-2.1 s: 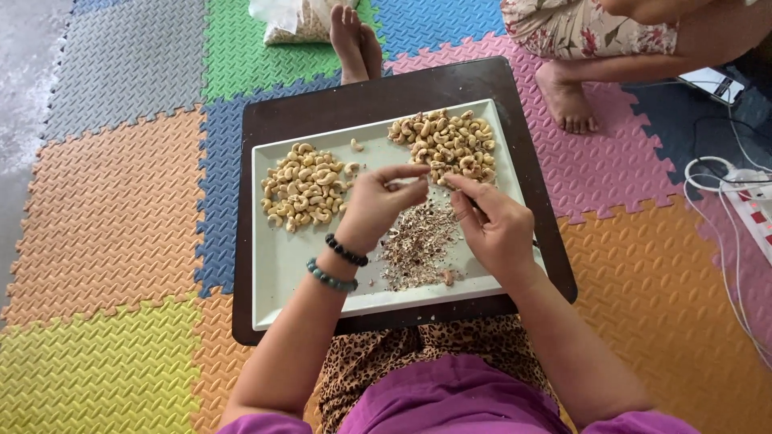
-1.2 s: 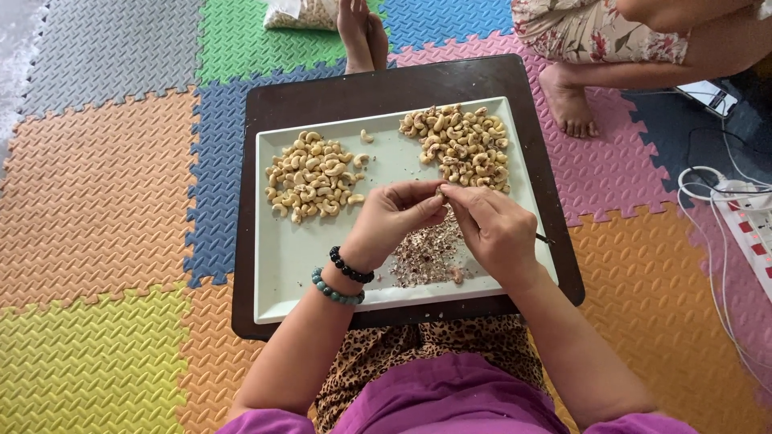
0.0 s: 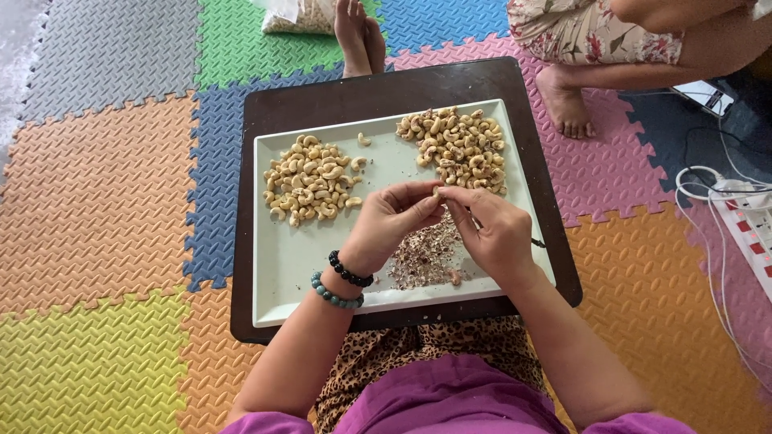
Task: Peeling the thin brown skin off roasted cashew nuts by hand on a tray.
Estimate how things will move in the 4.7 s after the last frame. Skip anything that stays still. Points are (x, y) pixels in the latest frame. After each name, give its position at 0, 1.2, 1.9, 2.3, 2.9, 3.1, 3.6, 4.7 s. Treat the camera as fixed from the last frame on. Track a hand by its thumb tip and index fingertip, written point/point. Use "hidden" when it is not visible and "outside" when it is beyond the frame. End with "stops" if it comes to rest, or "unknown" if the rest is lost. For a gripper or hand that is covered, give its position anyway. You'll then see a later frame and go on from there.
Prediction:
small black-handled knife: (480, 221) (479, 222) (502, 214) (495, 212) (483, 219) (483, 219) (481, 220) (489, 219)
cashew nut: hidden hidden hidden (436, 169) (442, 196) (440, 193) (439, 193) (439, 201)
left hand: (431, 199)/(436, 185) (429, 196)/(431, 184) (421, 166)/(421, 153) (430, 172)/(435, 159) (439, 208)/(445, 183) (438, 205)/(437, 177) (439, 205)/(438, 180) (441, 209)/(437, 192)
right hand: (448, 198)/(441, 193) (450, 200)/(441, 193) (481, 187)/(474, 177) (471, 190)/(465, 175) (450, 204)/(448, 187) (448, 206)/(450, 186) (449, 208)/(449, 186) (448, 203)/(442, 191)

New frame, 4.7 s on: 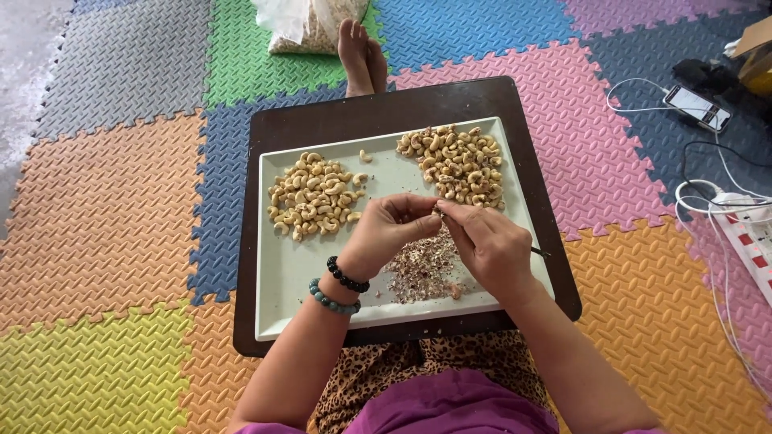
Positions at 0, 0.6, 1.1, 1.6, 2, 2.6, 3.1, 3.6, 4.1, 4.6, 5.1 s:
left hand: (439, 221)/(435, 204) (438, 221)/(436, 204) (433, 218)/(436, 201) (439, 223)/(436, 201) (438, 224)/(434, 204) (437, 218)/(436, 202) (348, 191)/(336, 171) (419, 170)/(423, 159) (437, 202)/(439, 184) (438, 209)/(439, 187) (438, 214)/(439, 198)
right hand: (446, 215)/(439, 204) (446, 218)/(443, 205) (447, 218)/(441, 199) (448, 219)/(443, 201) (447, 218)/(442, 203) (444, 219)/(439, 200) (459, 210)/(450, 201) (462, 210)/(455, 200) (458, 208)/(456, 192) (451, 213)/(450, 194) (450, 213)/(444, 203)

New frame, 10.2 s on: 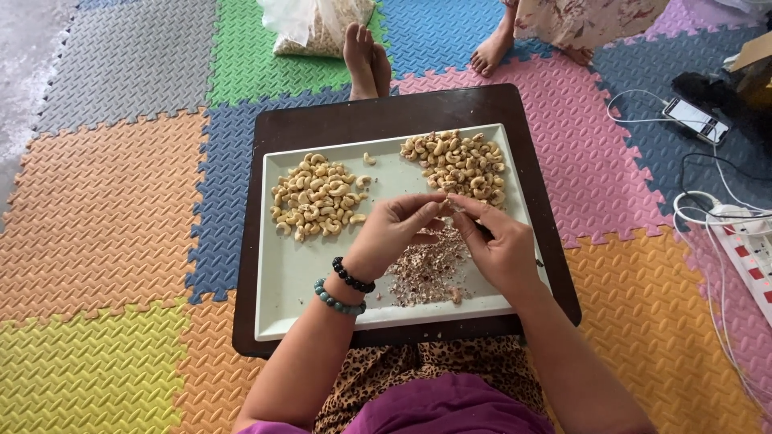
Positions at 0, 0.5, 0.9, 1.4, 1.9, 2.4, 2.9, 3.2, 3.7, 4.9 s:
cashew nut: hidden hidden hidden hidden hidden hidden (439, 185) (456, 207) (448, 202) (440, 212)
left hand: (434, 207)/(443, 196) (437, 210)/(443, 197) (438, 211)/(442, 197) (439, 212)/(444, 202) (435, 207)/(439, 199) (384, 170)/(393, 168) (436, 189)/(439, 177) (450, 219)/(450, 200) (442, 215)/(445, 191) (433, 199)/(439, 197)
right hand: (455, 214)/(451, 197) (449, 217)/(448, 196) (449, 217)/(450, 198) (449, 215)/(447, 206) (453, 214)/(448, 206) (477, 205)/(471, 193) (477, 203)/(472, 185) (456, 216)/(473, 181) (460, 217)/(461, 196) (450, 223)/(445, 211)

